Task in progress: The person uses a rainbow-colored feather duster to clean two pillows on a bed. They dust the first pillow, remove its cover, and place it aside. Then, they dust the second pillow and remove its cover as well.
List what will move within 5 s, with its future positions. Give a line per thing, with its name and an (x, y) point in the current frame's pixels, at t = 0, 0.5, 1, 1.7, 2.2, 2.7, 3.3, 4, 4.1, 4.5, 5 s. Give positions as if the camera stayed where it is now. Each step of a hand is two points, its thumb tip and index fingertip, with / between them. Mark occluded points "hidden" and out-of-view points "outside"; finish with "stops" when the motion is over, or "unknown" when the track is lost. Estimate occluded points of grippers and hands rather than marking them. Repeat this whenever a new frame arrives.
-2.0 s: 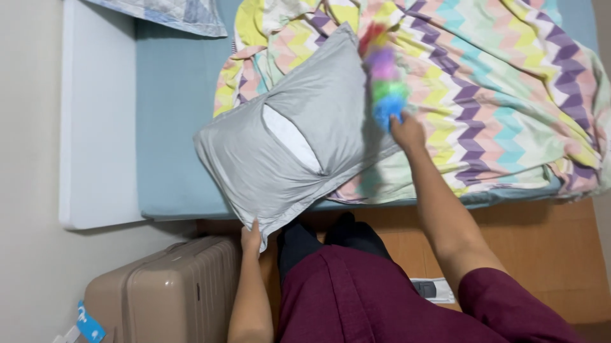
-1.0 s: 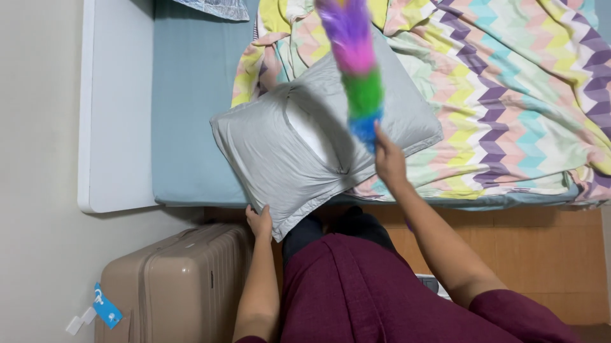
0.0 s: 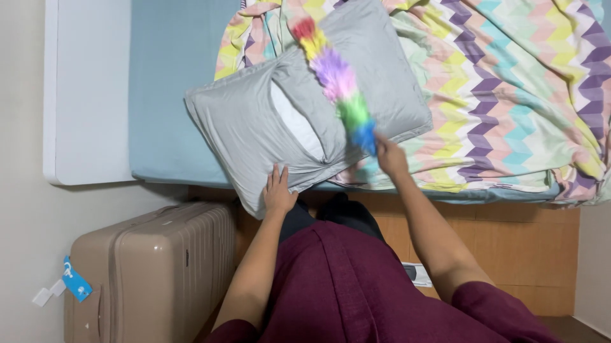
rainbow feather duster: (348, 100) (379, 83) (407, 113) (428, 130) (380, 88) (354, 39) (301, 40) (381, 70) (433, 75) (394, 116) (419, 119)
gray pillowcase with blue patterned front: (305, 112) (305, 112) (311, 114) (316, 95) (311, 114) (311, 119) (308, 118) (308, 115) (309, 111) (321, 101) (321, 113)
white quilted pillow: (298, 121) (296, 121) (300, 122) (319, 86) (303, 121) (306, 124) (305, 123) (304, 121) (305, 117) (317, 93) (315, 106)
left hand: (294, 191)/(284, 164) (294, 199)/(283, 168) (260, 191)/(244, 203) (250, 150)/(266, 152) (265, 198)/(267, 215) (254, 201)/(245, 201) (246, 189)/(239, 188) (248, 183)/(247, 191) (243, 179)/(253, 184) (244, 157)/(260, 152) (248, 173)/(264, 167)
right hand: (378, 142)/(375, 132) (400, 131)/(399, 119) (411, 166)/(414, 155) (419, 175)/(424, 166) (390, 137)/(392, 127) (379, 84)/(377, 75) (338, 83)/(336, 63) (407, 110)/(404, 97) (414, 115)/(418, 105) (411, 165)/(411, 157) (425, 167)/(425, 164)

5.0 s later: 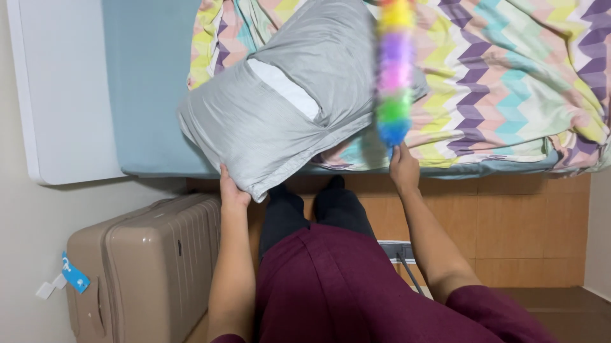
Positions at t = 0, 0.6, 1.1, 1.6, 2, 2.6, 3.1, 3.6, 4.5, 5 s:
rainbow feather duster: (394, 93) (323, 144) (305, 137) (353, 150) (339, 126) (243, 99) (204, 87) (203, 180) (209, 91) (258, 78)
gray pillowcase with blue patterned front: (291, 95) (285, 89) (260, 98) (256, 97) (263, 98) (257, 113) (265, 100) (246, 103) (251, 106) (258, 108)
white quilted pillow: (284, 89) (271, 86) (260, 84) (266, 82) (268, 89) (271, 94) (274, 98) (248, 97) (257, 104) (262, 107)
left hand: (221, 162)/(239, 154) (215, 155)/(234, 152) (201, 151)/(224, 147) (202, 146)/(219, 139) (202, 162)/(222, 157) (228, 192)/(222, 177) (234, 200)/(229, 193) (199, 189)/(212, 177) (236, 211)/(233, 187) (236, 203)/(239, 184)
right hand: (402, 143)/(403, 141) (347, 183)/(348, 175) (306, 192)/(310, 185) (335, 186)/(338, 187) (345, 178)/(349, 177) (274, 138)/(277, 132) (233, 129)/(248, 130) (255, 178)/(235, 166) (251, 112)/(245, 101) (294, 105)/(305, 110)

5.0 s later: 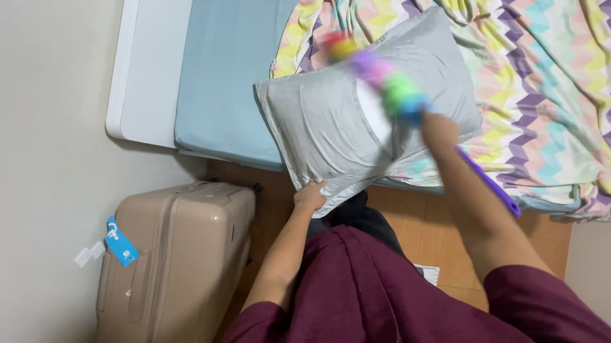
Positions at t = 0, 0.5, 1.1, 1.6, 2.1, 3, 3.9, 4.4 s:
rainbow feather duster: (390, 82) (331, 133) (335, 165) (346, 193) (363, 142) (373, 161) (530, 127) (499, 101)
gray pillowcase with blue patterned front: (368, 110) (373, 108) (372, 114) (372, 115) (369, 111) (404, 90) (374, 115) (397, 114)
white quilted pillow: (372, 110) (371, 108) (370, 115) (370, 121) (365, 109) (383, 74) (359, 117) (381, 111)
left hand: (322, 197)/(323, 179) (314, 186)/(310, 185) (303, 201)/(300, 197) (304, 200)/(313, 198) (308, 183)/(318, 181) (306, 131)/(316, 130) (299, 190)/(293, 193) (390, 162)/(395, 143)
right hand: (424, 113)/(426, 120) (395, 150)/(384, 129) (390, 183)/(374, 171) (393, 209)/(379, 198) (395, 181)/(391, 165) (413, 204)/(411, 184) (512, 156)/(513, 156) (428, 185)/(428, 174)

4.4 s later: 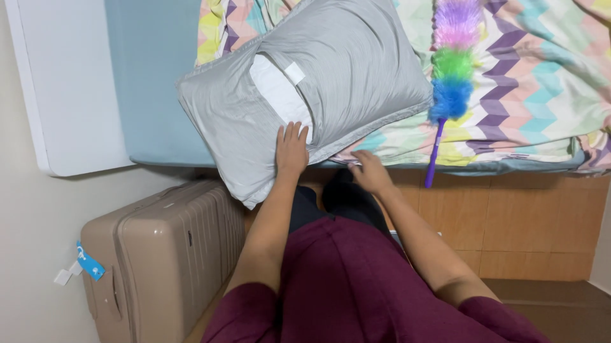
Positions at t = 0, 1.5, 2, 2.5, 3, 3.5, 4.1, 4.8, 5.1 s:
gray pillowcase with blue patterned front: (301, 95) (269, 98) (266, 64) (299, 45) (284, 55) (278, 61) (270, 38) (279, 18) (287, 18)
white quilted pillow: (282, 95) (268, 95) (325, 62) (361, 59) (350, 68) (327, 73) (310, 83) (309, 110) (291, 100)
left hand: (304, 148)/(305, 127) (192, 154)/(211, 146) (317, 108)/(314, 100) (325, 54)/(352, 55) (348, 82)/(349, 82) (320, 100)/(324, 88) (274, 88)/(259, 83) (248, 56)/(243, 27) (240, 43)/(244, 14)
right hand: (351, 166)/(354, 153) (240, 140)/(259, 122) (289, 142)/(283, 118) (312, 142)/(331, 99) (341, 132)/(348, 124) (334, 89)/(336, 72) (328, 122)/(336, 121) (254, 77)/(276, 52) (269, 109)/(283, 102)

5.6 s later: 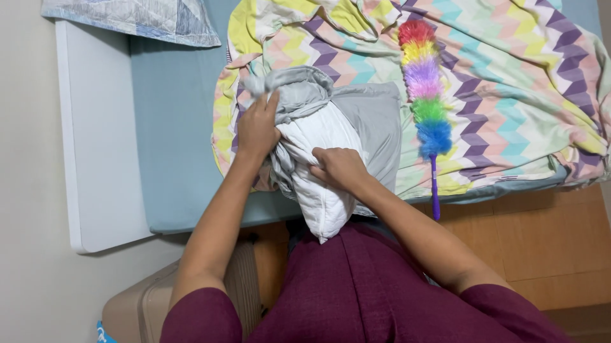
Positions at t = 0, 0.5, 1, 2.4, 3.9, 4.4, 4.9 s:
gray pillowcase with blue patterned front: (315, 97) (345, 107) (321, 130) (272, 146) (230, 150) (271, 134) (250, 137)
white quilted pillow: (325, 152) (316, 158) (400, 105) (340, 145) (334, 129) (362, 124) (337, 120)
left hand: (267, 119)/(274, 84) (274, 131)/(271, 127) (313, 129)/(294, 130) (310, 188)/(282, 189) (208, 103)/(202, 115) (328, 171)/(304, 154) (240, 187)/(223, 189)
right hand: (312, 169)/(321, 162) (320, 186)/(331, 184) (466, 80)/(473, 84) (338, 202)/(339, 169) (373, 136)/(375, 131) (343, 175)/(340, 149) (365, 153)/(363, 149)

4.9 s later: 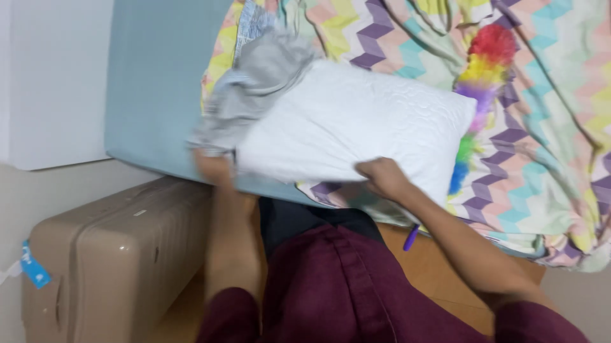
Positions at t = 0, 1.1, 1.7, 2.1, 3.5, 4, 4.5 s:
gray pillowcase with blue patterned front: (250, 88) (235, 111) (259, 141) (278, 127) (181, 79) stops
white quilted pillow: (353, 126) (414, 13) (375, 18) stops
left hand: (219, 150)/(199, 146) (185, 154)/(149, 135) (134, 179)/(119, 131) (185, 172)/(171, 136) (185, 199)/(179, 186) (244, 110)/(244, 93) outside
right hand: (368, 178)/(368, 174) (344, 84)/(345, 72) (301, 150)/(307, 135) (279, 206)/(281, 177) (308, 204)/(315, 196) (276, 142)/(284, 127) (296, 1)/outside

